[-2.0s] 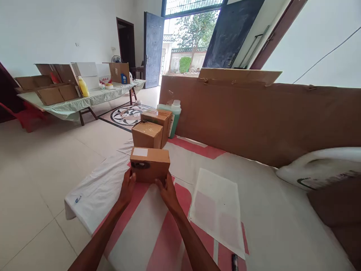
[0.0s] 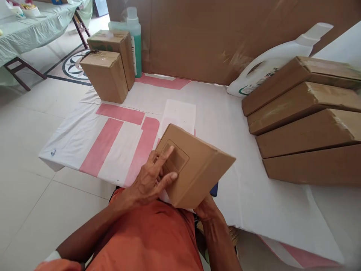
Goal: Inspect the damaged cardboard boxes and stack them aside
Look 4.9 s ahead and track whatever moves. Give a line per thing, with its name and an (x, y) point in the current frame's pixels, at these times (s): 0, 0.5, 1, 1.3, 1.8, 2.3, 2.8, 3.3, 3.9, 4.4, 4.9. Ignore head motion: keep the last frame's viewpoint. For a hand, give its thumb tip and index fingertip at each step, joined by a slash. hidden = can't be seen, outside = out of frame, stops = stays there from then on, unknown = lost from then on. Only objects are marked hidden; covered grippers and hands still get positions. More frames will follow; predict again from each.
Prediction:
small cardboard box with black-circled hole: (191, 167) (167, 139) (153, 196) (149, 194) (157, 185) (157, 182) (157, 181) (158, 182) (157, 180) (164, 181) hidden
clear pen with black grip: (186, 153) (186, 153) (186, 153) (186, 153) (186, 153) (186, 153) (186, 153) (186, 153) (186, 153) (234, 158) (203, 176)
left hand: (176, 172)/(174, 148) (146, 147)/(162, 148) (106, 169)/(146, 184) (127, 164)/(137, 157) (152, 160)/(145, 145) (152, 154)/(151, 143) (153, 152)/(155, 144) (152, 156)/(150, 142) (143, 157)/(137, 149) (154, 160)/(148, 147) unknown

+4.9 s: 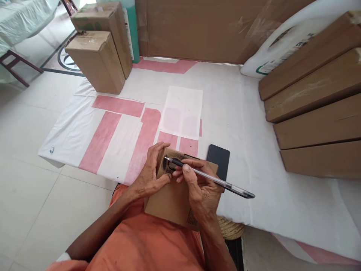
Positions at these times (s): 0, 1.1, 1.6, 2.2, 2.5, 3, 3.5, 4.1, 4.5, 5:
clear pen with black grip: (209, 178) (262, 141) (191, 137) stops
black smartphone: (218, 163) (218, 163) (218, 163) (219, 160) (246, 166) (173, 179) (167, 172) (230, 173) (220, 165) (218, 164)
right hand: (182, 163)/(181, 163) (222, 126)/(218, 133) (191, 143)/(191, 141) (210, 165)/(212, 166) (232, 173)/(223, 166) (192, 169)/(159, 173) (178, 164)/(158, 166) (240, 165)/(223, 168) (227, 163)/(226, 175) (224, 168)/(225, 168)

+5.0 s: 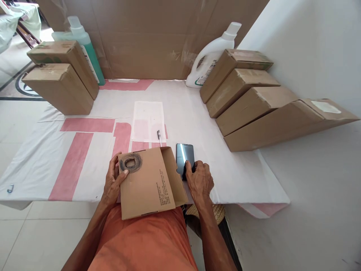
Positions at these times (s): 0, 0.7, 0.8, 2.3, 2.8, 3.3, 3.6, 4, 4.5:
small cardboard box with black-circled hole: (149, 183) (149, 191) (151, 190) hidden hidden hidden hidden (245, 160) (245, 160)
taped cardboard box with torn corner: (59, 90) (59, 90) (59, 90) (59, 90) (59, 90) (73, 100) (107, 131) (143, 164) (125, 138)
right hand: (190, 162)/(191, 163) (182, 179)/(174, 155) (184, 180)/(176, 154) unknown

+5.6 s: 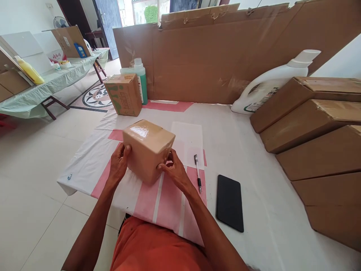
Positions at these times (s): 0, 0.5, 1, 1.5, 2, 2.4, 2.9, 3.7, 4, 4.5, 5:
taped cardboard box with torn corner: (148, 151) (158, 171) (186, 207) (174, 181) (165, 170) (180, 187) (179, 234) (171, 258) (171, 267) (163, 268) outside
clear pen with black grip: (197, 173) (197, 173) (197, 173) (197, 173) (197, 173) (197, 173) (197, 173) (197, 173) (197, 173) (199, 171) outside
left hand: (129, 146)/(134, 148) (133, 165)/(136, 147) (164, 209)/(163, 178) (155, 193)/(150, 176) (141, 168)/(148, 157) (160, 161)/(168, 147) (176, 194)/(180, 173) (168, 224)/(170, 227) (173, 227)/(178, 223) (172, 254)/(180, 223) outside/(185, 228)
right hand: (152, 164)/(160, 150) (180, 162)/(165, 166) (200, 193)/(188, 194) (197, 182)/(183, 187) (211, 187)/(205, 182) (191, 181)/(194, 166) (198, 235)/(194, 210) (187, 241)/(180, 257) (199, 208)/(196, 230) (201, 184)/(203, 190) (208, 268)/(208, 270)

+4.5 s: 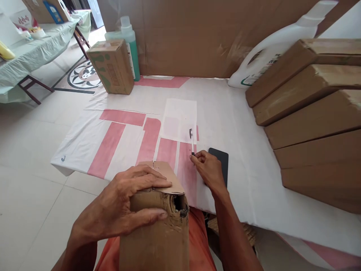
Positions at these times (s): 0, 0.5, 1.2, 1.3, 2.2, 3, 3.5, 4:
taped cardboard box with torn corner: (155, 220) (157, 226) (159, 226) (159, 226) (156, 219) (160, 229) (149, 238) (154, 237)
clear pen with black grip: (192, 143) (244, 245) (275, 242) (278, 241) (185, 157) stops
black smartphone: (220, 166) (220, 166) (220, 166) (220, 166) (217, 166) (277, 249) hidden hidden
left hand: (164, 210)/(171, 185) (170, 226)/(176, 188) (172, 225)/(177, 189) (172, 225)/(177, 188) (161, 217)/(169, 184) (170, 220)/(176, 189) (171, 215)/(178, 196) (171, 217)/(176, 190)
right hand: (193, 155)/(195, 160) (195, 215)/(195, 215) unknown

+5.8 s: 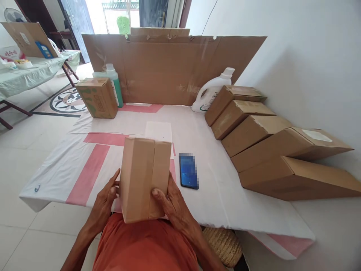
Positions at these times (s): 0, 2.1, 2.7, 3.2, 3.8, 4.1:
cardboard box with green print: (98, 98) (98, 98) (98, 98) (103, 106) (128, 158) (122, 158)
left hand: (116, 185)/(121, 171) (263, 200)/(242, 175) (92, 104)/(89, 103) (93, 123)/(96, 122) (152, 192)/(147, 173) (143, 193)/(135, 167)

